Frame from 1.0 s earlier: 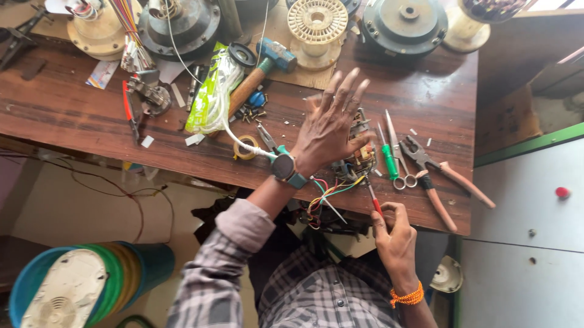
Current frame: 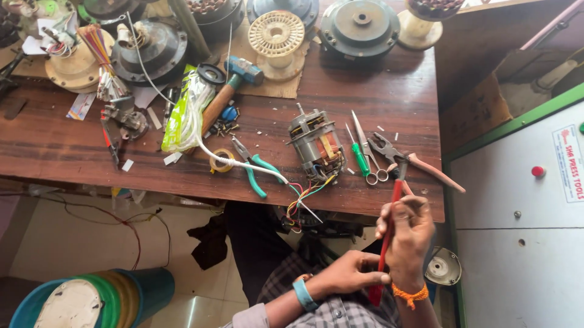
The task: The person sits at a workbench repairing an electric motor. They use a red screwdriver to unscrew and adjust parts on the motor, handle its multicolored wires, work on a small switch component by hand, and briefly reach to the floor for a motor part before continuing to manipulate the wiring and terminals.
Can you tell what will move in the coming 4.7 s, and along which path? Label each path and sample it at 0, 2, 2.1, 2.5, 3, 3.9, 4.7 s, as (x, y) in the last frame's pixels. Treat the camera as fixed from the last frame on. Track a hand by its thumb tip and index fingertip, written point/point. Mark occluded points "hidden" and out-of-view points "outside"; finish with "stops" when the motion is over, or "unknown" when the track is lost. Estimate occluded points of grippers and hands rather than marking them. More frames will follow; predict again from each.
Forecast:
long red screwdriver: (390, 230) hidden (302, 153) (388, 113) (414, 196) (350, 230) (345, 233)
left hand: (383, 272)/(388, 266) (304, 176)/(305, 165) (304, 177)/(305, 167) (312, 179)/(313, 170) (329, 180)/(324, 156) (328, 172)/(328, 163) (322, 172)/(324, 165)

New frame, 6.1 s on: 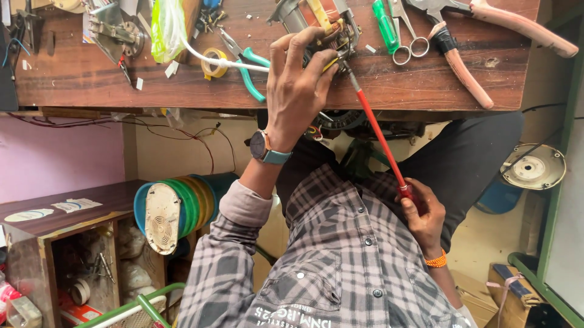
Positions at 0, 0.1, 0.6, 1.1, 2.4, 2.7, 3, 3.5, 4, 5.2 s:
long red screwdriver: (383, 144) (382, 144) (379, 145) (381, 144) (397, 165) (401, 140) (399, 140) (400, 153) (395, 120) (408, 160)
electric motor: (317, 20) (316, 20) (317, 23) (319, 23) (322, 13) (319, 7) (318, 11) (317, 13) (326, 17) (326, 11)
left hand: (334, 66)/(330, 53) (333, 66)/(328, 59) (336, 66)/(333, 57) (338, 66)/(335, 57) (342, 68)/(336, 62) (342, 70)/(336, 64) (342, 69)/(336, 62) (341, 70)/(333, 60) outside outside
right hand: (403, 198)/(407, 181) (401, 199)/(407, 181) (401, 201)/(403, 183) (401, 201)/(405, 183) (430, 198)/(404, 192) (421, 186)/(428, 173) (418, 178)/(423, 165) (420, 178)/(401, 179) (418, 156)/(424, 137) (425, 161)/(410, 159)

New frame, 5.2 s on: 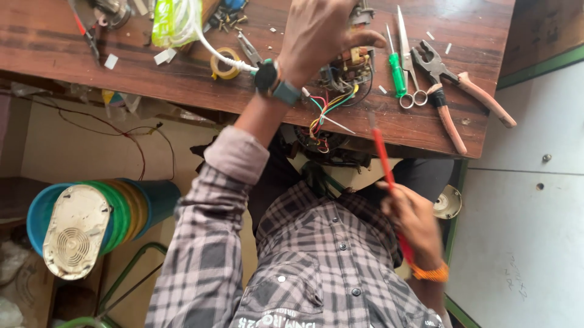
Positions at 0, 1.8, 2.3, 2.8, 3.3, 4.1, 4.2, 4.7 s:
long red screwdriver: (391, 187) (423, 49) stops
electric motor: (351, 50) (329, 67) stops
round rotary switch with colored wires: (317, 146) (317, 146) (317, 146) (323, 165) (330, 177) (333, 173) (332, 175) (316, 179)
grey lead of white power cord: hidden hidden hidden (321, 106) (314, 162) (328, 146) (330, 144) (339, 133)
right hand: (400, 189)/(385, 186) (432, 196)/(427, 193) (421, 190)/(415, 186) (370, 176)/(363, 173) (376, 191)/(369, 189) (351, 192)/(351, 180) (334, 192)/(339, 172) (376, 173)/(375, 149)

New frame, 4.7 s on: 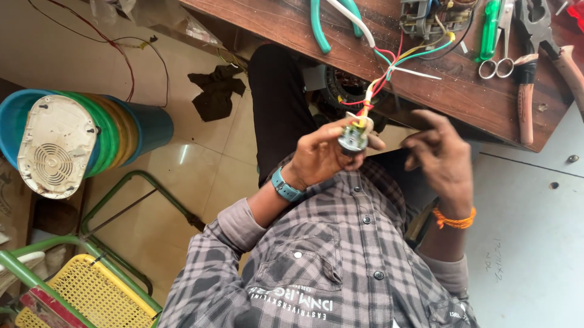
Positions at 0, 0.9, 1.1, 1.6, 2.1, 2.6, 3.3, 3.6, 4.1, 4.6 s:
round rotary switch with colored wires: (353, 139) (365, 117) (365, 117) (365, 111) (366, 106) (350, 129) (362, 129) (362, 139) (349, 142) (327, 132)
grey lead of white power cord: (392, 89) (354, 84) (353, 77) (339, 80) (432, 90) (423, 97) (405, 115) (369, 90) (364, 83) (356, 72)
left hand: (339, 128)/(369, 128) (346, 102)/(339, 83) (350, 102)/(344, 82) (367, 130)/(361, 122) (353, 127)/(345, 83) (337, 126)/(354, 114) (358, 145)/(362, 121) (363, 146)/(364, 129) (337, 125)/(358, 129) (313, 117)/(331, 119)
right hand: (409, 143)/(416, 116) (322, 141)/(318, 147) (321, 139)/(322, 148) (323, 138)/(319, 123) (420, 133)/(413, 130) (425, 136)/(419, 129) (434, 147)/(421, 144) (445, 167)/(438, 162) (398, 127)/(388, 127) (353, 114)/(347, 112)

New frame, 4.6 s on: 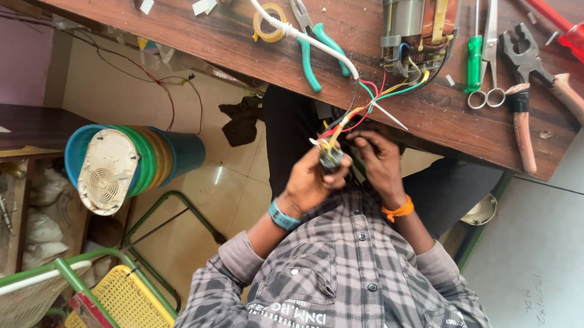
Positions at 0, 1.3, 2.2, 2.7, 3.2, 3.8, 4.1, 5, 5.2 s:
grey lead of white power cord: (351, 102) (360, 104) (360, 104) (362, 106) (364, 118) (361, 120) (351, 115) (354, 110) (352, 118)
black wire with terminal: hidden hidden (377, 113) (364, 130) (426, 130) (407, 141) (383, 141) hidden hidden
left hand: (318, 143)/(335, 145) (326, 138)/(342, 138) (325, 138)/(340, 135) (324, 139)/(344, 135) (331, 149)/(347, 144) (332, 162)/(343, 145) (315, 154)/(329, 138) (314, 151)/(332, 138) (326, 163)/(338, 146)
right hand: (360, 139)/(355, 137) (390, 123)/(410, 118) (373, 128)/(372, 117) (379, 121)/(384, 116) (460, 153)/(448, 143) (413, 154)/(411, 141) (379, 158)/(376, 151) (388, 177)/(382, 169) (398, 175)/(392, 168)

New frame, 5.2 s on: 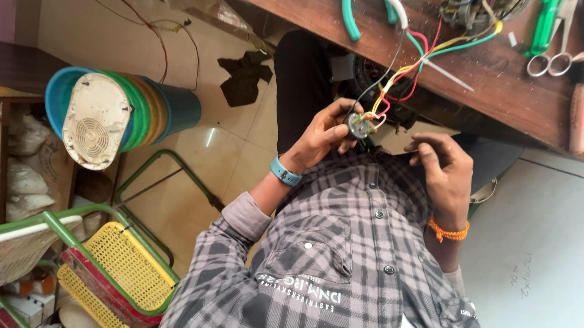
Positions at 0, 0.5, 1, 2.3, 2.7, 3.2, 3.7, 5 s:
round rotary switch with colored wires: (360, 126) (365, 129) (363, 127) (411, 107) stops
grey lead of white power cord: (381, 77) (384, 79) (382, 77) (377, 82) (335, 57) (335, 65) (339, 85) (374, 77)
black wire with terminal: hidden hidden hidden (457, 100) (464, 94) (393, 118) (445, 103) (444, 101)
left hand: (346, 128)/(359, 110) (349, 130)/(375, 112) (344, 125)/(371, 113) (340, 109)/(344, 97) (279, 94)/(286, 76) (264, 54)/(275, 46) (285, 60)/(301, 57) (345, 77)/(359, 63)
right hand: (421, 146)/(415, 138) (417, 142)/(410, 137) (419, 123)/(419, 111) (494, 124)/(502, 120) (507, 111)/(515, 108) (410, 139)/(413, 132) (490, 138)/(484, 128) (487, 118)/(490, 110)

